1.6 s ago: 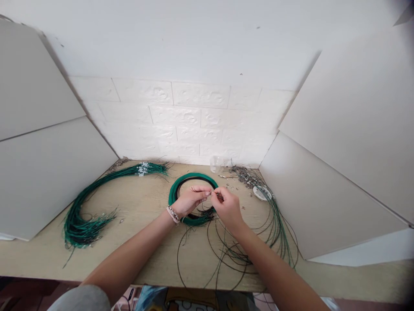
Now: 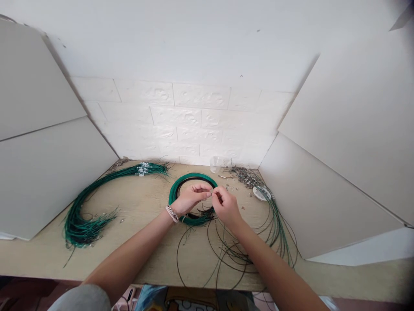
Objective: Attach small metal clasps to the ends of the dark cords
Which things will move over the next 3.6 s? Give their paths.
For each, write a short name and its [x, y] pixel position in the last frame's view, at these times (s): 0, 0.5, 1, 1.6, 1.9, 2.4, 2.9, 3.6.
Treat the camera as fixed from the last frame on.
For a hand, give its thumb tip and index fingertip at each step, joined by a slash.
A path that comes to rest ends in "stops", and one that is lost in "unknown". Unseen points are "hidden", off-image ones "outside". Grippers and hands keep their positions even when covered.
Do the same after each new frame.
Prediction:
thin dark cord: [178, 268] [180, 268] [174, 269] [177, 268] [179, 269] [179, 270] [181, 268] [197, 189]
small metal clasp: [211, 193] [208, 192] [210, 191] [210, 192] [209, 193] [207, 192] [195, 180] [173, 122]
left hand: [211, 195]/[211, 190] [210, 192]/[209, 195] [208, 187]/[208, 191] [211, 195]/[211, 196] [210, 195]/[210, 198] [209, 190]/[212, 197] [197, 176]/[198, 183] [164, 116]/[176, 119]
right hand: [214, 195]/[214, 199] [210, 195]/[208, 195] [216, 196]/[213, 194] [212, 193]/[210, 197] [212, 193]/[207, 195] [211, 194]/[207, 192] [212, 188]/[209, 194] [185, 194]/[174, 196]

